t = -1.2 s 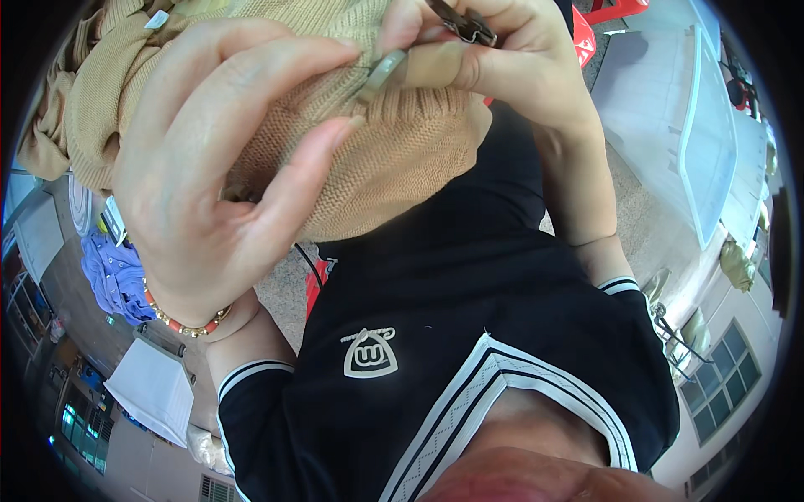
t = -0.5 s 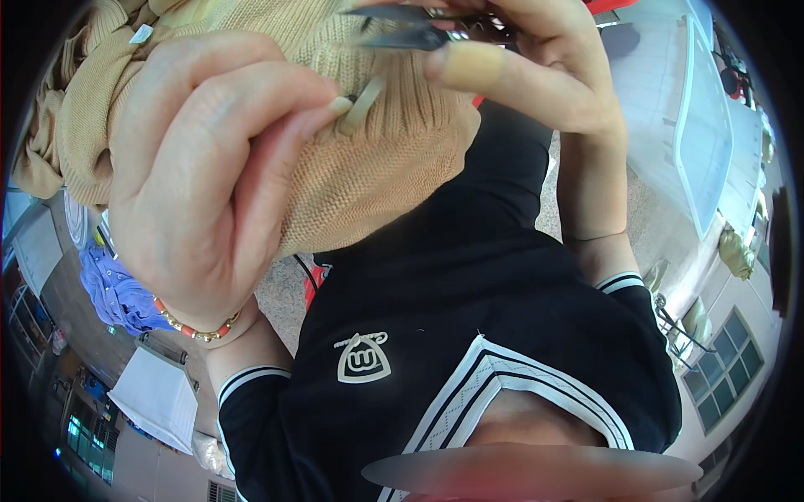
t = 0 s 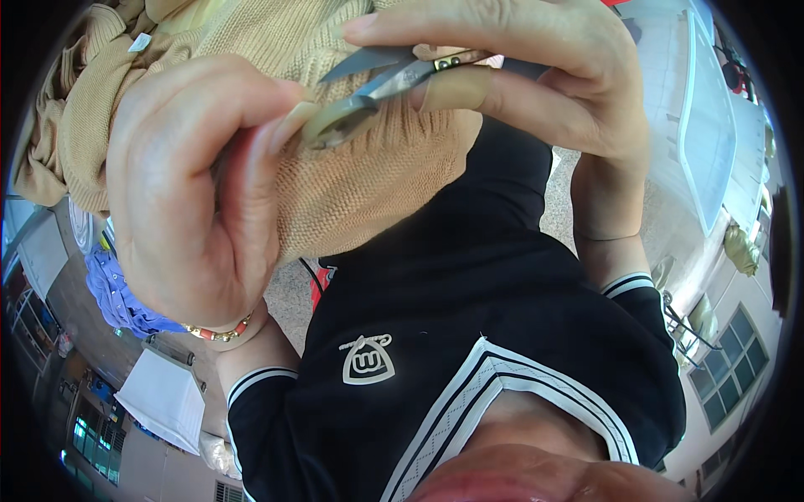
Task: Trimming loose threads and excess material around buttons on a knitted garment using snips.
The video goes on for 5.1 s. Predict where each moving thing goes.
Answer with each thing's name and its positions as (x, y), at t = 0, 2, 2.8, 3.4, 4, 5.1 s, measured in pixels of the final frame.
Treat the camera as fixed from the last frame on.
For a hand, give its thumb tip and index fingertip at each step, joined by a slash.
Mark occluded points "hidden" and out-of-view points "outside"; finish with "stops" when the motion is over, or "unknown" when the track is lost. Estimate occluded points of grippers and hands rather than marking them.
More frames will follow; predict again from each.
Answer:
beige knitted cardigan with buttons: (358, 151) (392, 98) (393, 115) (414, 106) (440, 87) (412, 89)
metal thread snips: (421, 65) hidden (441, 48) (444, 24) (509, 38) (448, 38)
left hand: (273, 105)/(269, 78) (281, 132)/(258, 78) (327, 55)/(337, 30) (349, 11)/(344, 1) outside outside
right hand: (434, 105)/(375, 23) outside (423, 69)/(412, 34) (418, 34)/(409, 23) (482, 53)/outside (448, 36)/(464, 0)

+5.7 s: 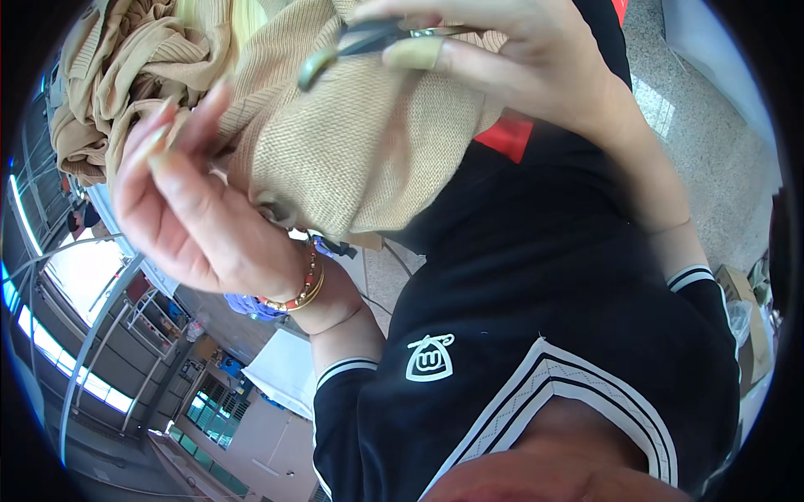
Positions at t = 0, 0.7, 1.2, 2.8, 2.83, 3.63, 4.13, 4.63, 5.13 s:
beige knitted cardigan with buttons: (352, 125) (333, 159) (336, 132) (346, 138) (343, 138) (329, 146) (318, 144) stops
metal thread snips: (404, 34) (426, 21) (440, 43) (430, 77) (427, 77) (354, 94) (338, 85) (329, 84) (331, 83)
left hand: (153, 171)/(154, 137) (242, 213)/(239, 198) (344, 147)/(287, 138) (287, 130)/(272, 124) (288, 134)/(271, 129) (246, 104)/(235, 101) stops
right hand: (403, 51)/(372, 11) (389, 92)/(366, 31) (408, 68)/outside (415, 118)/(355, 50) (417, 122)/(358, 36) (369, 94)/(289, 82) (380, 90)/(316, 56) (377, 100)/(318, 53) (373, 99)/(313, 50)

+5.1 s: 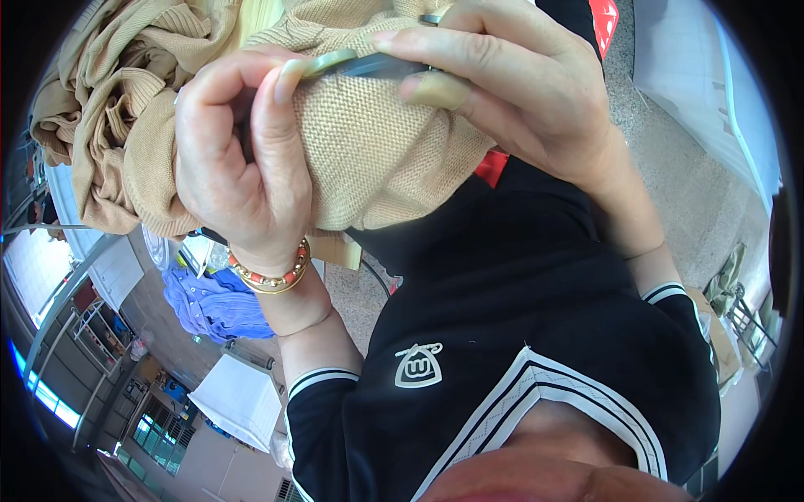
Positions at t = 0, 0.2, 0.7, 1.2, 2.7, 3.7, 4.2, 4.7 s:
beige knitted cardigan with buttons: (367, 125) (368, 122) (367, 125) (369, 119) (342, 127) (402, 95) (417, 85) (405, 97)
metal thread snips: (400, 67) (402, 67) (386, 70) (392, 63) (419, 55) (540, 31) (484, 88) (488, 35)
left hand: (286, 64)/(270, 57) (289, 65)/(268, 55) (281, 67)/(263, 60) (281, 62)/(268, 52) (226, 181)/(224, 157) (359, 123)/(329, 85) (388, 114)/(385, 103) (331, 125)/(330, 114)
right hand: (435, 93)/(395, 28) (436, 94)/(404, 32) (423, 82)/(398, 30) (428, 78)/(401, 28) (396, 100)/(369, 22) (513, 49)/outside (458, 115)/(443, 84) (473, 77)/(456, 29)

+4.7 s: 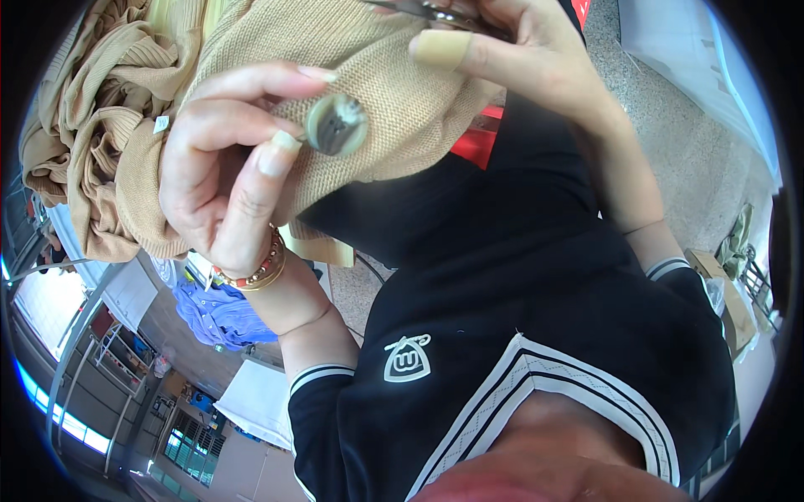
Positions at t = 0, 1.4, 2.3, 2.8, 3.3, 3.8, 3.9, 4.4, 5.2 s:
beige knitted cardigan with buttons: (352, 94) (336, 106) (332, 107) (331, 102) (328, 100) (325, 102) (319, 103) (316, 117) (315, 110)
metal thread snips: (433, 13) (381, 73) (362, 67) (350, 60) (350, 57) (342, 61) (337, 59) (441, 33) (452, 58)
left hand: (280, 136)/(279, 125) (246, 86)/(260, 64) (252, 87)/(262, 64) (268, 79)/(265, 64) (251, 80)/(242, 64) (247, 78)/(239, 59) (229, 83)/(222, 63) (226, 155)/(238, 126) (307, 145)/(254, 130)
right hand: (422, 60)/(400, 13) (420, 79)/(365, 25) (418, 79)/(370, 33) (405, 67)/(358, 16) (402, 24)/(353, 14) (414, 55)/(355, 17) (408, 64)/(352, 18) (399, 85)/(391, 36) (431, 80)/(402, 52)

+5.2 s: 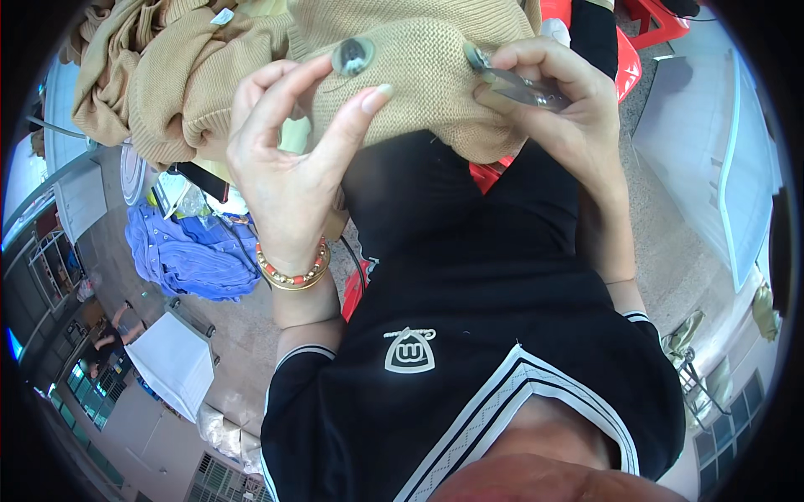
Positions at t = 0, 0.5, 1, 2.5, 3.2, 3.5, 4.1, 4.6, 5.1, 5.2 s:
beige knitted cardigan with buttons: (396, 75) (398, 74) (403, 90) (416, 88) (404, 87) (408, 84) (402, 85) (391, 89) (397, 83) (395, 82)
metal thread snips: (525, 90) (519, 92) (516, 103) (453, 50) (445, 47) stops
left hand: (373, 101)/(333, 62) (345, 86)/(332, 57) (370, 117)/(352, 66) (382, 81)/(362, 59) (352, 64)/(348, 61) (360, 64)/(352, 60) (337, 70)/(332, 64) (308, 73)/(311, 71) (336, 57)/(330, 34) (346, 57)/(331, 24)
right hand: (498, 99)/(490, 66) (505, 102)/(491, 67) (482, 114)/(478, 67) (430, 65)/(404, 35) (439, 57)/(399, 31) (435, 62)/(393, 32) (434, 58)/(395, 26) (431, 61)/(392, 31) (429, 59)/(388, 29) (415, 61)/(390, 34)

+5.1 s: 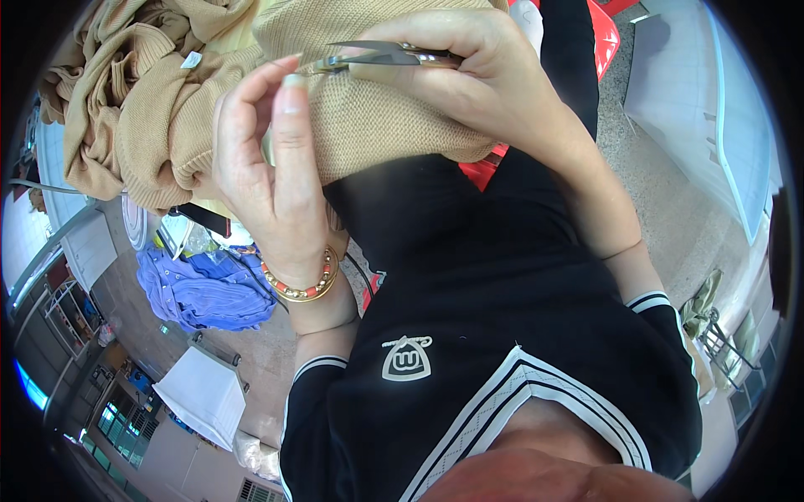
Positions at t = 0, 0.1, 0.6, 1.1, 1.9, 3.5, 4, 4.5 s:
beige knitted cardigan with buttons: (364, 100) (363, 99) (364, 96) (374, 93) (360, 97) (387, 103) (403, 90) (362, 107)
metal thread snips: (402, 55) (403, 55) (399, 44) (399, 26) (377, 36) (635, 71) (581, 49) (424, 89)
left hand: (300, 86)/(291, 63) (310, 83)/(290, 53) (315, 73)/(304, 53) (326, 57)/(315, 51) (312, 46)/(301, 40) (289, 228)/(274, 150) (308, 123)/(306, 77) (298, 107)/(286, 85)
right hand: (391, 70)/(342, 49) (379, 73)/(349, 52) (374, 60)/(353, 48) (359, 49)/(373, 71) (393, 65)/(348, 19) (588, 102)/(592, 64) (544, 60)/(542, 25) (456, 129)/(411, 41)

